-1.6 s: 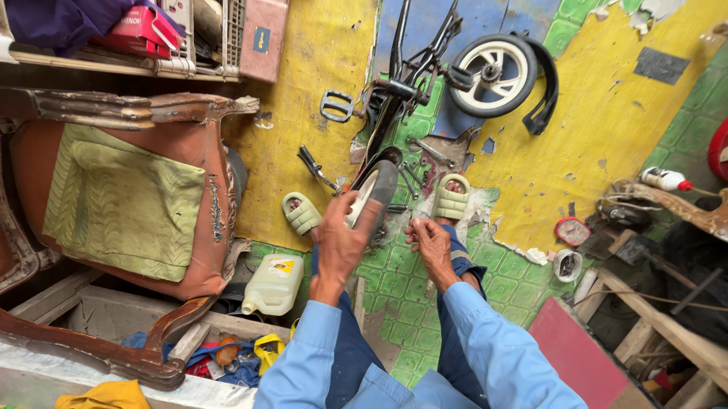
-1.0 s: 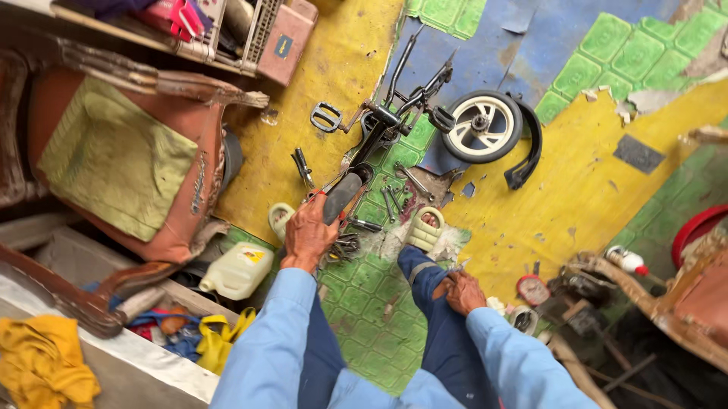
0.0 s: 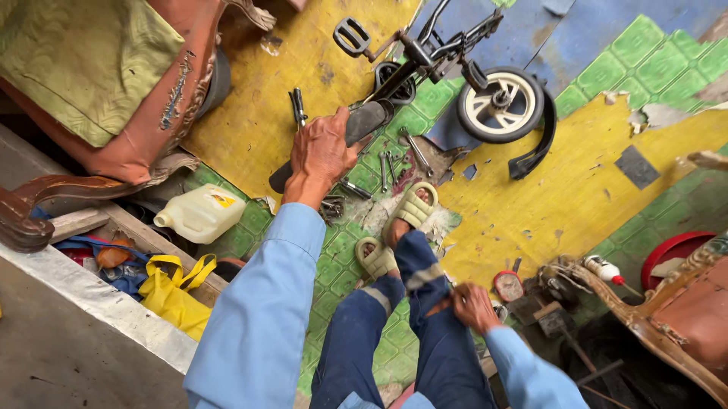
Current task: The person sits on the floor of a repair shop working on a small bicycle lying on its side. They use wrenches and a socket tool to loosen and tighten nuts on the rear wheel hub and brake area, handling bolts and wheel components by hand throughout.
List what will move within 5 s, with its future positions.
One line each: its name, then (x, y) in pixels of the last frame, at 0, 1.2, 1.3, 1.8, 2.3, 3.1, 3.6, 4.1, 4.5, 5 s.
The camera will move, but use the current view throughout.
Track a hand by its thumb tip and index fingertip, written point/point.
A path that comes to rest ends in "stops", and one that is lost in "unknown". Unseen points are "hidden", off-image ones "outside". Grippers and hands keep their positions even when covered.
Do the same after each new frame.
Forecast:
small black bicycle with cream wheel: (381, 105) (378, 97) (372, 98) (373, 99) (373, 95) (379, 101) (374, 104) (368, 108) stops
silver combination wrench: (392, 168) (392, 168) (392, 168) (392, 168) (384, 153) (436, 126) (429, 142) (428, 133) (423, 134) (417, 135)
left hand: (361, 142)/(343, 123) (349, 142)/(344, 123) (350, 136)/(346, 118) (345, 131)/(335, 113) (344, 126)/(333, 107) (351, 122)/(330, 101) unknown
right hand: (445, 284)/(446, 288) (386, 168)/(392, 166) (375, 168)/(383, 166) (364, 167)/(381, 158) (370, 158)/(378, 155) (422, 130)/(428, 126) (419, 148)/(425, 147) (418, 132)/(427, 130) (428, 128)/(435, 119) (411, 140)/(417, 138)

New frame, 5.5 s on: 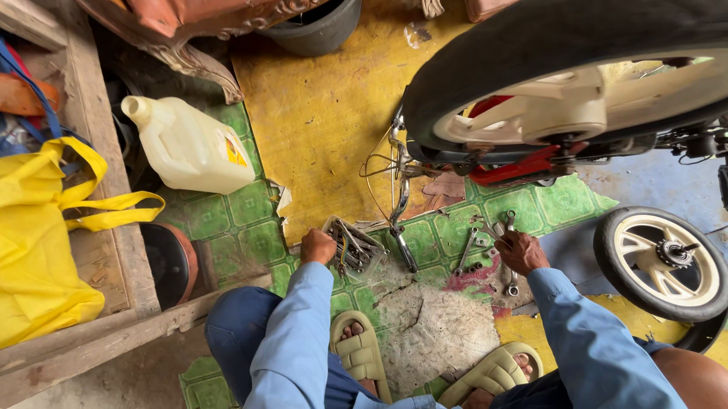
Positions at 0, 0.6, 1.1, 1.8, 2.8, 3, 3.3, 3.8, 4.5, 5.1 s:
small black bicycle with cream wheel: (591, 114) (591, 114) (591, 114) (614, 96) (597, 103) (599, 102) (603, 104) (614, 93) (619, 89) (619, 89)
silver combination wrench: (500, 237) (487, 239) (474, 245) (491, 252) (483, 251) (482, 251) (539, 234) (631, 179) (534, 182) (548, 158)
small flat dark cone wrench: hidden (331, 235) (410, 176) (511, 106) (498, 108) (486, 115) (497, 104) (520, 90) (524, 83) (524, 84)
left hand: (333, 235)/(332, 234) (336, 250)/(331, 246) (426, 204)/(423, 199) (547, 133)/(550, 108) (534, 132)/(537, 117) (525, 129)/(524, 118) (536, 126)/(533, 114) (554, 112)/(549, 105) (556, 108)/(556, 99) (552, 110)/(553, 98)
right hand: (493, 238)/(497, 238) (482, 239)/(488, 242) (477, 251)/(482, 252) (494, 261)/(499, 261) (484, 258)/(489, 261) (485, 257)/(489, 260) (532, 239)/(531, 232) (623, 190)/(638, 175) (531, 157)/(554, 158) (546, 143)/(518, 177)

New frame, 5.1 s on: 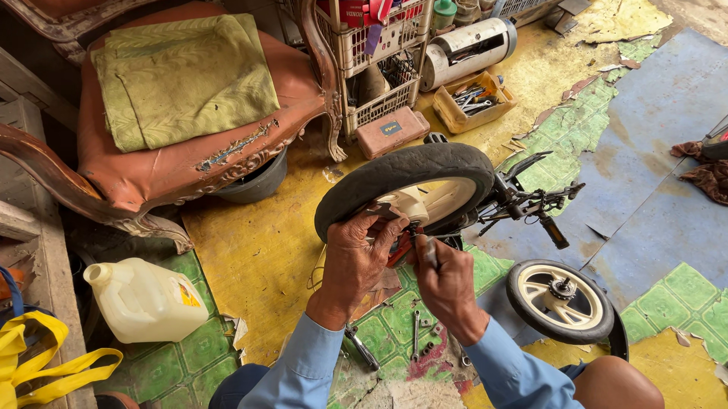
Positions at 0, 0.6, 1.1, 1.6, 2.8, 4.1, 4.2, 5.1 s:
silver combination wrench: (425, 248) (459, 245) (445, 243) (446, 246) (443, 242) (437, 279) (455, 257) (442, 242)
right hand: (419, 239)/(413, 265) (460, 252)/(461, 248) (459, 255)/(447, 241) (447, 254)/(443, 248) (469, 253)/(457, 242) (436, 272)/(426, 275) (451, 262)/(443, 262) (472, 258)/(446, 240)

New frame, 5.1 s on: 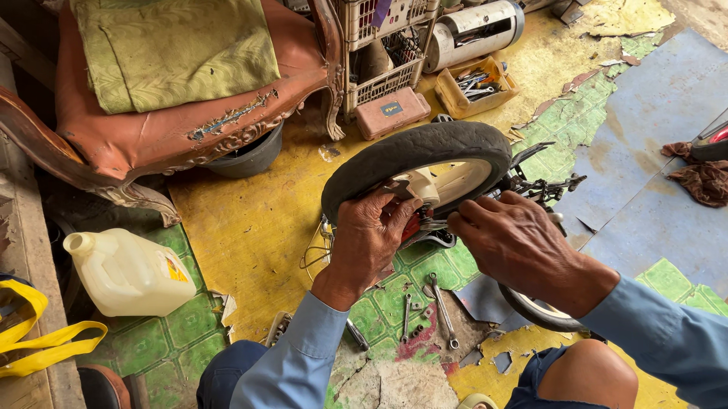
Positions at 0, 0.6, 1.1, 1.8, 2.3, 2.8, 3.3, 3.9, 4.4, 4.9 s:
silver combination wrench: (448, 225) (450, 236) (465, 247) (462, 292) (477, 238) (475, 232) (466, 219) (466, 211) (465, 221) (465, 221)
small flat dark cone wrench: (398, 190) (399, 190) (398, 188) (407, 200) (411, 202) (412, 192) (412, 188) (411, 191) (404, 192) (400, 196)
left hand: (418, 203)/(415, 197) (418, 203)/(415, 199) (417, 201)/(416, 194) (418, 213)/(419, 203) (418, 215)/(420, 203) (419, 204)/(417, 190) (419, 202)/(419, 189) (419, 204)/(418, 193) (415, 204)/(417, 195) (402, 221)/(418, 201)
right hand: (478, 243)/(453, 223) (442, 241)/(436, 238) (457, 255)/(449, 252) (492, 314)/(476, 305) (506, 252)/(502, 242) (502, 240)/(490, 220) (502, 234)/(473, 211) (499, 223)/(476, 203) (492, 229)/(478, 217) (494, 229)/(478, 217)

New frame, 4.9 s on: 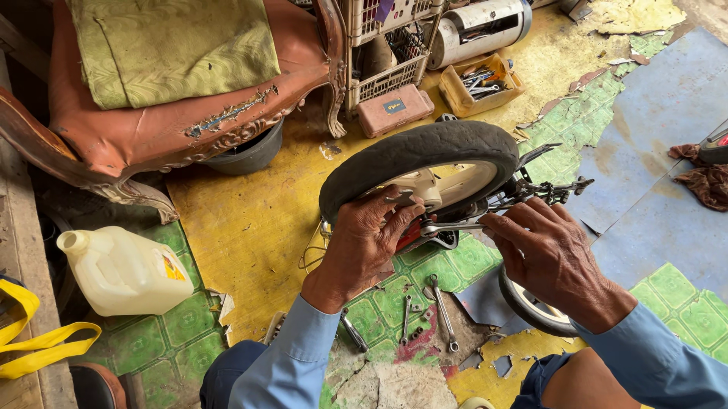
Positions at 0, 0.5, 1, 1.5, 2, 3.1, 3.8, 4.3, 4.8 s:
silver combination wrench: (469, 226) (471, 226) (469, 227) (468, 227) (453, 237) (486, 231) (484, 239) (476, 236) (475, 234)
small flat dark cone wrench: (403, 199) (405, 194) (411, 190) (413, 190) (410, 190) (388, 207) (404, 201) stops
left hand: (404, 225)/(421, 205) (420, 209)/(421, 200) (423, 207)/(421, 201) (424, 207)/(421, 202) (423, 204)/(424, 195) (407, 212)/(404, 205) (422, 212)/(422, 203) stops
right hand: (498, 235)/(482, 222) (499, 233)/(484, 221) (497, 234)/(483, 223) (489, 235)/(477, 224) (459, 246)/(452, 239) (489, 242)/(485, 233) (496, 248)/(494, 239) (492, 244)/(487, 234) (492, 239)/(485, 228)

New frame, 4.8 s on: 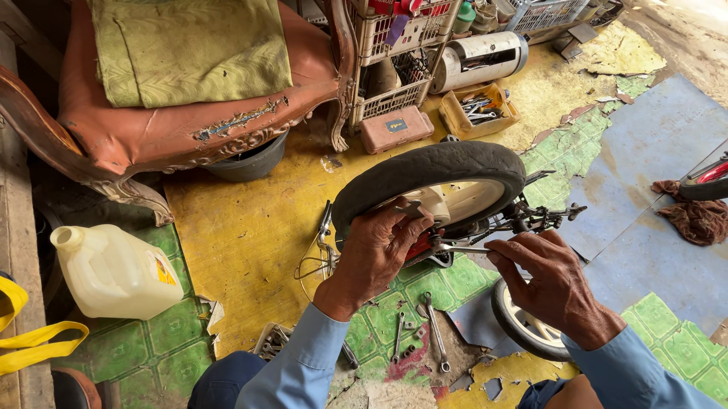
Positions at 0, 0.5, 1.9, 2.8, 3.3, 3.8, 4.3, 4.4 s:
silver combination wrench: (478, 251) (473, 240) (442, 257) (462, 246) (459, 243) (479, 242) stops
small flat dark cone wrench: (411, 210) (410, 205) (409, 204) (338, 169) (358, 160) (356, 163) (419, 235) (416, 235)
left hand: (427, 223)/(428, 218) (427, 221)/(425, 217) (426, 220)/(425, 213) (347, 185)/(351, 176) (367, 161)/(363, 174) (366, 161)/(362, 177) (411, 248)/(415, 232) (413, 247)/(418, 230)
right hand: (495, 257)/(488, 246) (501, 250)/(490, 238) (450, 265)/(441, 266) (437, 253)/(441, 252) (433, 242)/(433, 250) (444, 242)/(435, 259) (442, 243)/(430, 258) (440, 243)/(428, 256)

